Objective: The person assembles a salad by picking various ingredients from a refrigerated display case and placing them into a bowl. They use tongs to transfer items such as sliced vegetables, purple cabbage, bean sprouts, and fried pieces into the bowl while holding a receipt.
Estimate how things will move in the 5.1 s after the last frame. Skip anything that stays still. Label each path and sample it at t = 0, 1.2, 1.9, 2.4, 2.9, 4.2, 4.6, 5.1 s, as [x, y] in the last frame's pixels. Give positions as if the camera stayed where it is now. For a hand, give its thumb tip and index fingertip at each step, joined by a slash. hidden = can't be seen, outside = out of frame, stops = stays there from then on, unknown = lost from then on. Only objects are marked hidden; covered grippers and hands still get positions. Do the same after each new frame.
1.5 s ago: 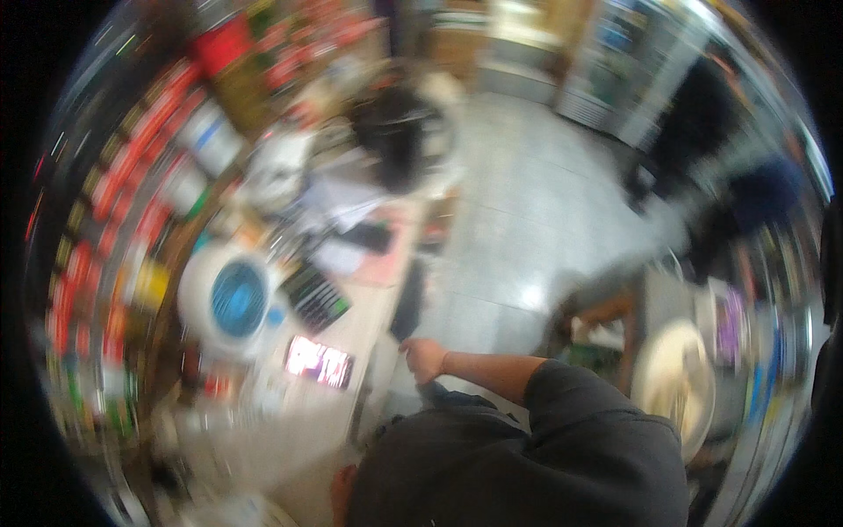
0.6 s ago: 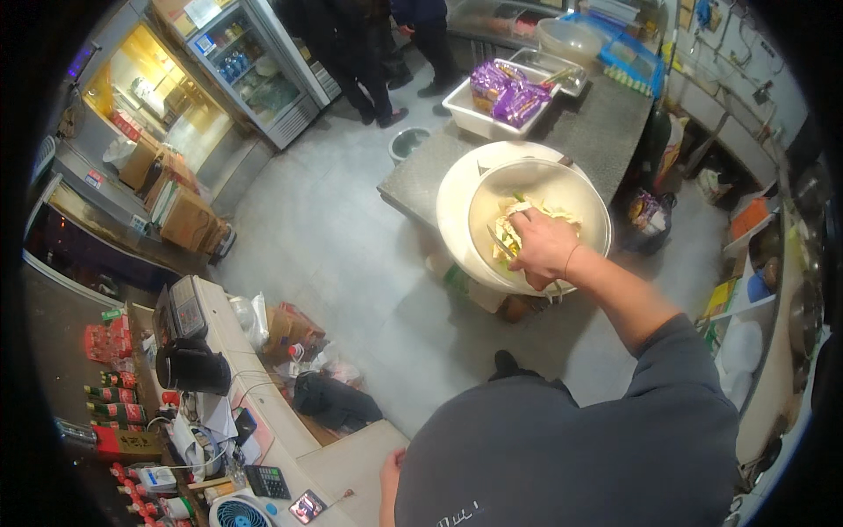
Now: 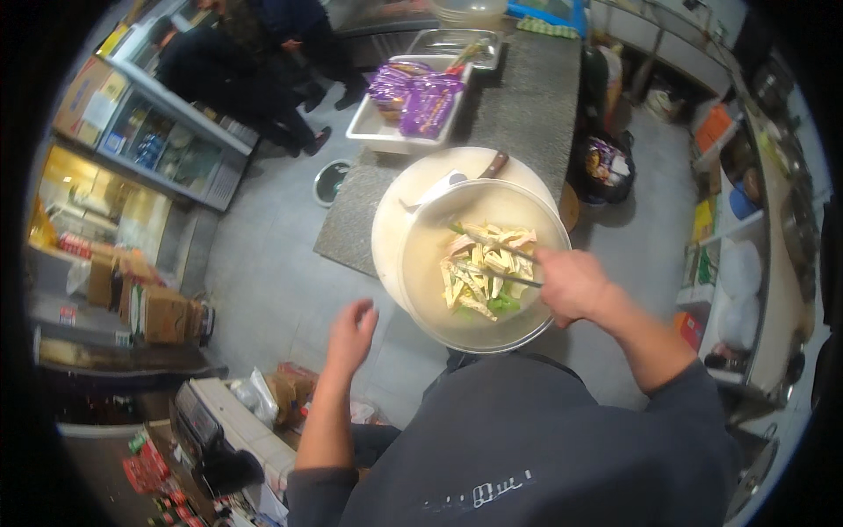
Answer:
slotted metal tongs: [501, 260] [498, 220] [504, 251] [518, 233] [521, 237] [511, 262] [522, 256] [596, 201]
white paper receipt: hidden [440, 254] [439, 277] [415, 268] [411, 277] [401, 299] [409, 303] [408, 307]
left hand: [374, 313]/[369, 303] [443, 277]/[447, 262] [410, 224]/[433, 202] [359, 202]/[374, 187] [330, 197]/[342, 170] [347, 269]/[413, 256] [362, 274]/[424, 269] [355, 280]/[423, 269]
right hand: [559, 308]/[551, 275] [476, 310]/[466, 303] [509, 356]/[504, 349] [504, 340]/[496, 331] [509, 343]/[494, 336] [500, 366]/[479, 366] [507, 356]/[490, 351] [587, 272]/[577, 263]

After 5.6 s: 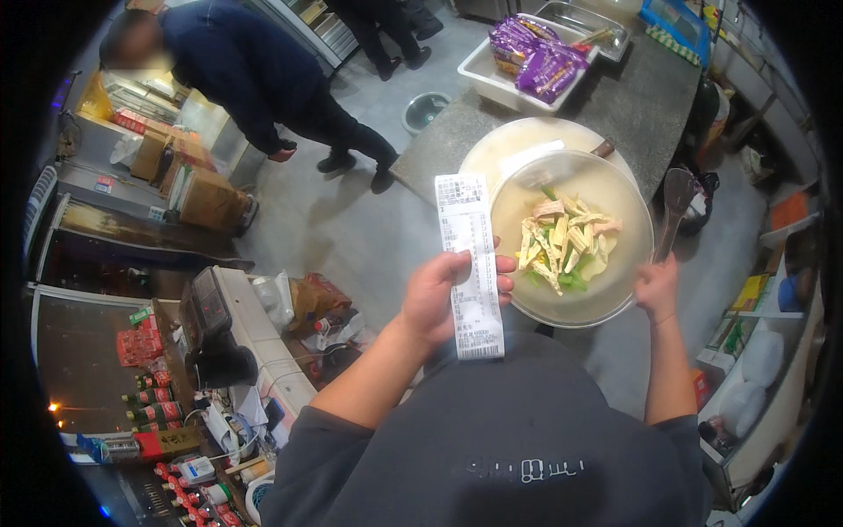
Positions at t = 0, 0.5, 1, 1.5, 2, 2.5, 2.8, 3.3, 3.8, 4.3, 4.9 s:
translucent plastic bowl: [572, 238] [572, 244] [448, 165] [332, 128] [328, 107] [353, 58] [390, 47] outside outside outside outside
slotted metal tongs: [670, 217] [680, 259] [584, 155] [389, 59] [389, 53] [409, 14] [417, 2] [530, 4] outside outside outside
white paper receipt: [470, 266] [372, 222] [345, 155] [273, 160] [280, 126] [305, 70] [333, 46] outside outside outside outside
left hand: [459, 251]/[493, 240] [367, 214]/[388, 209] [344, 163]/[358, 159] [279, 160]/[292, 155] [275, 126]/[293, 123] [308, 85]/[320, 78] [346, 53]/[352, 52] outside outside outside outside
right hand: [641, 280]/[637, 270] [623, 306]/[626, 306] [520, 225]/[517, 224] [388, 107]/[380, 107] [372, 99]/[363, 97] [391, 51]/[385, 49] [425, 19]/[422, 19] [520, 13]/[528, 12] outside outside outside

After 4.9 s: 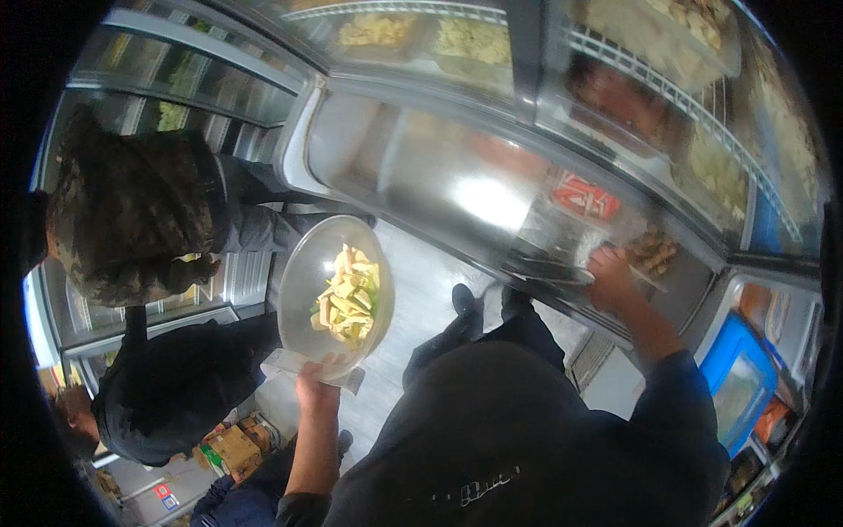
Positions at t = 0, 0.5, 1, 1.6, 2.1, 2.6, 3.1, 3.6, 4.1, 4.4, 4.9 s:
translucent plastic bowl: [336, 298] [341, 305] [339, 299] [344, 310] [342, 313] [354, 304] [366, 280] [364, 280] [362, 271] stops
slotted metal tongs: [551, 270] [632, 339] [445, 226] [282, 172] [402, 214] [463, 238] [437, 171] [450, 192] [469, 189] [451, 206] [441, 190]
white paper receipt: [306, 370] [307, 369] [289, 340] [280, 337] [281, 341] [281, 328] [300, 305] [299, 301] [296, 289] stops
curved sliding glass lid: [490, 204] [580, 224] [629, 272] stops
curved sliding glass lid: [389, 158] [389, 158] [389, 158] [368, 176] [528, 231] [592, 264] [615, 268] stops
left hand: [318, 366]/[311, 345] [321, 371]/[308, 352] [314, 346]/[305, 330] [303, 354]/[296, 332] [302, 357]/[294, 334] [305, 345]/[300, 322] [316, 319]/[312, 299] [311, 316]/[308, 295] [312, 307]/[306, 283] stops
right hand: [591, 290]/[592, 273] [659, 324]/[661, 310] [487, 240]/[486, 214] [326, 170]/[320, 163] [458, 208]/[454, 201] [524, 237]/[518, 238] [468, 211]/[473, 197] [472, 226]/[483, 211] [447, 238]/[449, 221] [438, 259]/[440, 247] [441, 211]/[436, 214]

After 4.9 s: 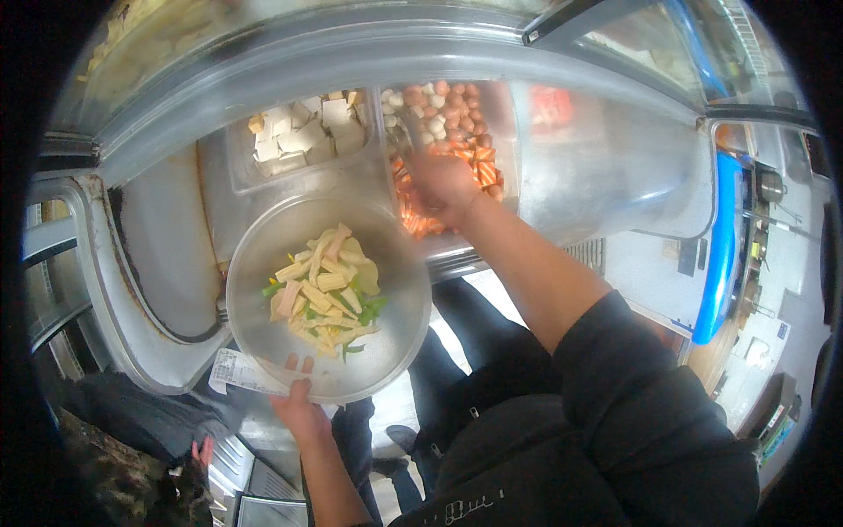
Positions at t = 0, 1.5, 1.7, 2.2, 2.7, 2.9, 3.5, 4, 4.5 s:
translucent plastic bowl: [329, 298] [333, 287] [331, 287] [337, 293] [353, 295] [351, 297] stops
slotted metal tongs: [403, 136] [421, 236] [415, 231] [454, 203] [390, 233] [384, 255] [378, 265] [376, 275] [378, 278]
white paper receipt: [263, 377] [262, 369] [262, 367] [263, 369] [272, 355] [274, 358] [274, 366] stops
small white quail eggs: [393, 125] [355, 235] [354, 234] [366, 240] [392, 260] hidden hidden hidden hidden
left hand: [304, 382]/[265, 356] [314, 376]/[276, 351] [315, 376]/[276, 352] [314, 379]/[282, 350] [316, 372]/[286, 336] [307, 367]/[287, 339] [272, 369]/[281, 343] [278, 367]/[283, 346] [292, 369]/[282, 346]
right hand: [412, 164]/[408, 170] [490, 304]/[468, 299] [483, 304]/[462, 298] [475, 271]/[468, 261] [458, 284]/[441, 286] [449, 290]/[425, 277] [440, 294]/[422, 257] [439, 305]/[424, 270] [439, 307]/[422, 272]

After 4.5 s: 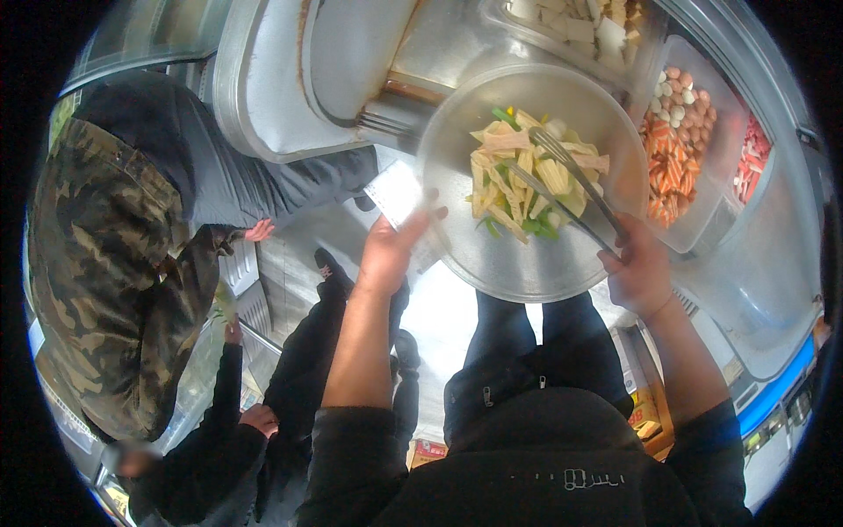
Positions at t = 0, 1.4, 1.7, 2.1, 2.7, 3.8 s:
translucent plastic bowl: [532, 183] [530, 185] [530, 185] [531, 187] [498, 181] [592, 223]
slotted metal tongs: [572, 191] [680, 123] [666, 132] [636, 150] [630, 223] [704, 127]
white paper receipt: [399, 200] [404, 200] [403, 199] [404, 201] [406, 207] [450, 306]
left hand: [424, 214]/[421, 187] [449, 232]/[429, 185] [449, 233]/[429, 185] [452, 231]/[429, 185] [426, 236]/[408, 186] [520, 304]/[489, 277]
right hand: [605, 257]/[615, 215] [653, 186]/[652, 171] [648, 209]/[644, 194] [633, 228]/[627, 212] [640, 280]/[654, 240] [706, 201]/[702, 196]

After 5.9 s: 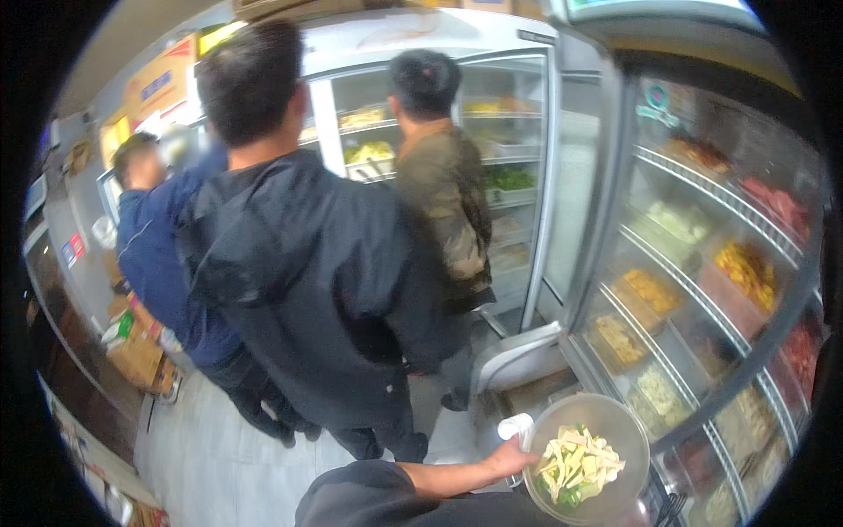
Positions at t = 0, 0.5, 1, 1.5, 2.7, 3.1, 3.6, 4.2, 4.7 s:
translucent plastic bowl: [586, 460] [593, 466] [578, 470] [595, 492] [580, 480] [611, 504] [632, 507] stops
slotted metal tongs: [669, 511] outside hidden hidden outside hidden outside hidden hidden
white paper receipt: [516, 430] [522, 441] [528, 460] [540, 464] [540, 464] [569, 459] [582, 463] stops
small white quail eggs: hidden hidden [602, 484] [624, 508] [598, 502] outside outside stops
left hand: [535, 456]/[531, 440] [544, 466]/[536, 451] [534, 474]/[539, 448] [543, 490]/[546, 464] [542, 481]/[548, 453] [562, 487]/[573, 461] [579, 498]/[592, 467] stops

